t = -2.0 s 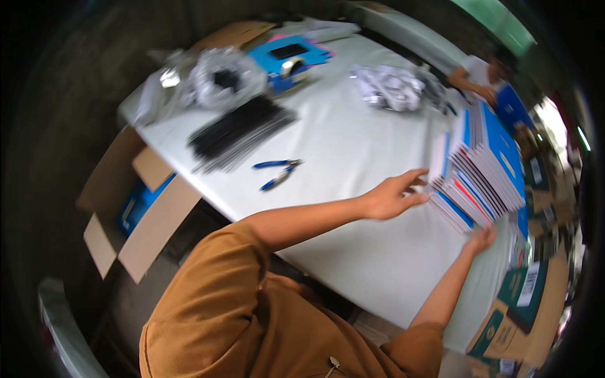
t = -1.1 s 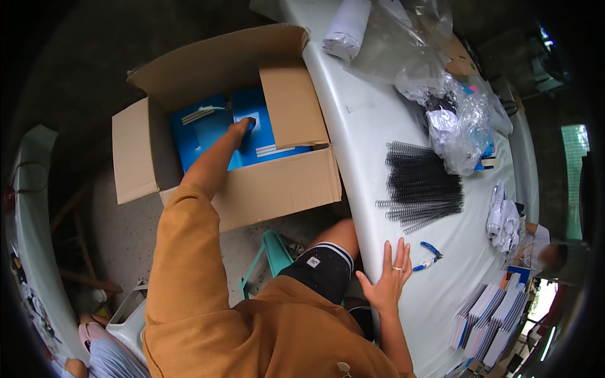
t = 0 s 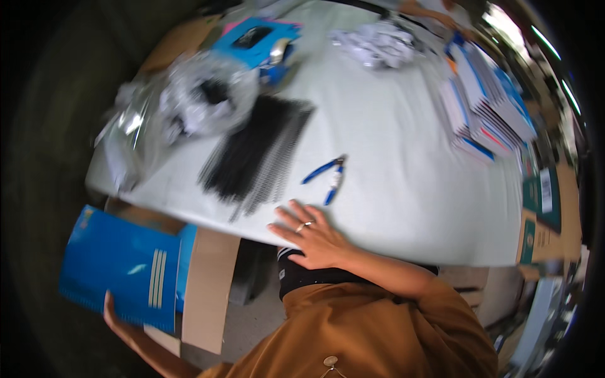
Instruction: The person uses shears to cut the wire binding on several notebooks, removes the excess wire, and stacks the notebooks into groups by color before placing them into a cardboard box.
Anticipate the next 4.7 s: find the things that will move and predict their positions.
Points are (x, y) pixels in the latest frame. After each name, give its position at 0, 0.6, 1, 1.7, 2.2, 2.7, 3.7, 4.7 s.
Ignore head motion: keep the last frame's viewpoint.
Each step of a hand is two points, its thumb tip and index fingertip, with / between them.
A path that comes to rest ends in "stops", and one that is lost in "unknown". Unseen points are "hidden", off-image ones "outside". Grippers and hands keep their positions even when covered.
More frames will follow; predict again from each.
stack of unbound notebooks: (123, 267) (352, 91) (350, 94) (372, 107) stops
light blue notebook: hidden hidden hidden (373, 91) (428, 198) (405, 190) (415, 202) (418, 203)
black spiral binding coil: hidden hidden hidden hidden hidden hidden (281, 146) (356, 165)
left hand: (107, 289)/(113, 278) (336, 79)/(337, 78) (330, 86)/(325, 95) (368, 121)/(363, 118) (405, 242)/(413, 222) (355, 203)/(355, 188) (297, 141)/(282, 137) (381, 154)/(360, 162)
right hand: (291, 256)/(270, 224) outside (417, 356)/(413, 350) (415, 210)/(413, 203) (424, 227)/(420, 217) (439, 215)/(440, 207) (451, 217)/(452, 204) (455, 220)/(457, 208)

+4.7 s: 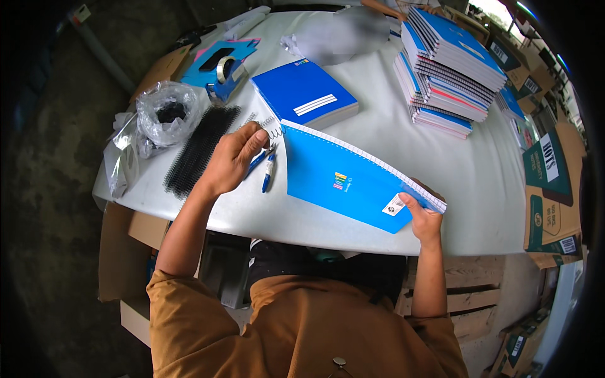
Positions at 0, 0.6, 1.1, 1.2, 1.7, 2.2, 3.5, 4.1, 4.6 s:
light blue notebook: (348, 180) (351, 185) (346, 195) (342, 194) (339, 203) (323, 217) (337, 211) (348, 214) (342, 203)
black spiral binding coil: (251, 146) (239, 147) (242, 132) (241, 132) (243, 144) (219, 163) (269, 158) (300, 166) (303, 169)
left hand: (265, 131)/(263, 145) (275, 143)/(276, 124) (274, 153)/(278, 132) (272, 154)/(278, 133) (294, 187)/(278, 128) (280, 219)/(264, 156) (342, 176)/(309, 167) (330, 261)/(333, 214) (365, 192)/(334, 178)
right hand: (403, 194)/(404, 179) (404, 200)/(404, 187) (394, 215)/(391, 198) (390, 219)/(390, 201) (379, 226)/(380, 210) (364, 233)/(367, 217) (381, 218)/(379, 200) (375, 229)/(376, 214) (372, 220)/(374, 194)

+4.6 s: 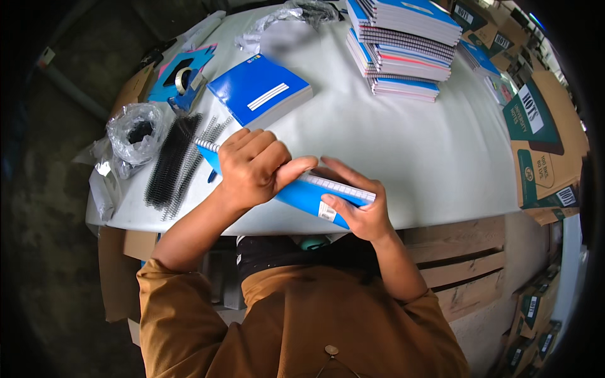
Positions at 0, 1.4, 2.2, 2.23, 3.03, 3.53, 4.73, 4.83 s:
light blue notebook: (293, 187) (308, 199) (300, 214) (300, 215) (388, 152) (374, 146) stops
dark blue notebook: (258, 89) (258, 89) (258, 89) (258, 89) (256, 85) (251, 74) (316, 182) (321, 178)
black spiral binding coil: (251, 161) (245, 167) (275, 173) (274, 173) (363, 173) (340, 169) stops
left hand: (309, 171)/(275, 163) (312, 204)/(284, 152) (345, 191)/(356, 172) (344, 193)/(354, 172) (255, 112)/(252, 110) (239, 91)/(241, 85) (264, 199)/(266, 188) (232, 173)/(233, 160)
right hand: (327, 199)/(323, 171) (311, 200)/(306, 176) (324, 191)/(320, 185) (326, 191)/(321, 185) (403, 215)/(402, 198) (386, 191)/(390, 190) (364, 187)/(369, 172) (371, 185)/(372, 170)

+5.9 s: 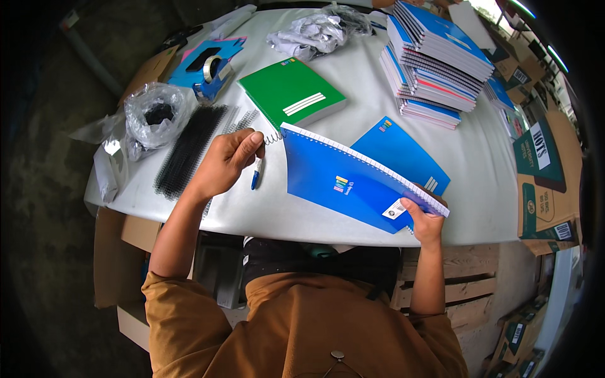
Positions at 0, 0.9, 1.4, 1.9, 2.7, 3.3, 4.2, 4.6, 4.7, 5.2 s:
dark blue notebook: (354, 182) (341, 182) (338, 192) (338, 200) (324, 200) (327, 207) (327, 206) (329, 219) (323, 209) (329, 227)
black spiral binding coil: (248, 146) (230, 134) (234, 127) (227, 137) (233, 143) (219, 145) (245, 154) (233, 166) (225, 147) (257, 180)
left hand: (262, 136)/(256, 156) (256, 148)/(263, 123) (259, 148)/(259, 135) (233, 166)/(237, 147) (295, 236)/(285, 181) (296, 228)/(258, 163) (304, 177)/(263, 145) (307, 243)/(295, 197) (310, 249)/(287, 179) (326, 261)/(309, 198)
right hand: (403, 199)/(405, 185) (390, 199)/(395, 185) (376, 213)/(377, 191) (362, 221)/(361, 201) (361, 226)/(364, 206) (364, 231)/(366, 214) (365, 222)/(363, 202) (354, 239)/(354, 218) (352, 238)/(354, 216) (349, 244)/(349, 225)

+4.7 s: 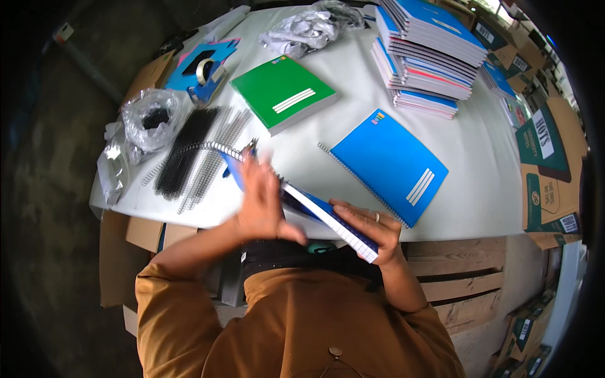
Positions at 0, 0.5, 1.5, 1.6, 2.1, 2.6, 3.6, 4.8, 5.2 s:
dark blue notebook: (304, 203) (309, 221) (283, 217) (315, 198) (325, 191) (312, 215) (304, 183) (396, 93) (401, 165)
black spiral binding coil: (208, 146) (238, 176) (221, 201) (258, 152) (254, 123) (256, 160) (285, 158) (476, 97) (426, 141)
left hand: (297, 244)/(267, 174) (313, 257)/(288, 193) (310, 21)/(310, 8) (340, 82)/(310, 100) (345, 162)/(307, 140) (296, 217)/(254, 147) (334, 280)/(342, 212) (351, 137)/(350, 119) (366, 181)/(370, 153)
right hand: (338, 233)/(337, 210) (334, 239)/(331, 219) (321, 240)/(311, 219) (360, 213)/(359, 194) (355, 206)/(357, 183) (337, 230)/(336, 209) (334, 219)/(342, 192) (452, 173)/(447, 158) (407, 218)/(435, 206)

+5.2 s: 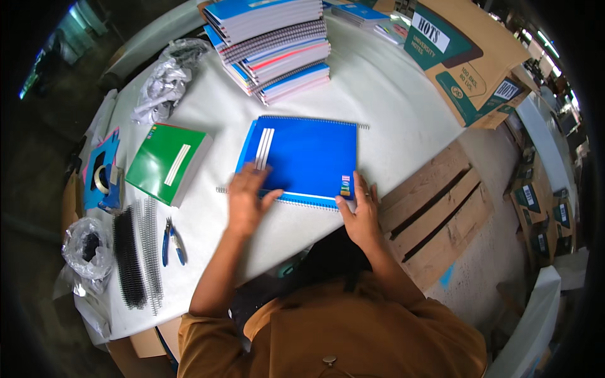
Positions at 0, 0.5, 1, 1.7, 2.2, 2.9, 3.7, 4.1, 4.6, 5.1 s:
dark blue notebook: (302, 158) (294, 143) (285, 144) stops
green notebook: (166, 162) (166, 162) (151, 168) (241, 255) (257, 233) (216, 247) (209, 240) (207, 244) (203, 246) (203, 253)
black spiral binding coil: (314, 120) (298, 107) (287, 108) stops
black spiral binding coil: hidden hidden hidden hidden hidden (124, 226) (147, 242) (144, 252) (132, 246) (133, 244)
left hand: (278, 194)/(265, 168) (266, 188)/(242, 169) (183, 180)/(173, 170) (161, 286)/(116, 264) (184, 248)/(181, 234) (123, 238)/(119, 219) (143, 230)/(158, 241) (137, 224)/(147, 257) (146, 244)/(140, 232) (154, 246)/(147, 228)
right hand: (337, 201)/(357, 173) (332, 184)/(341, 158) (334, 179)/(339, 153) (255, 258)/(246, 249) (268, 232)/(259, 221) (288, 213)/(273, 199) (296, 199)/(289, 183) (297, 206)/(285, 196) (295, 217)/(286, 205) (292, 224)/(282, 212)

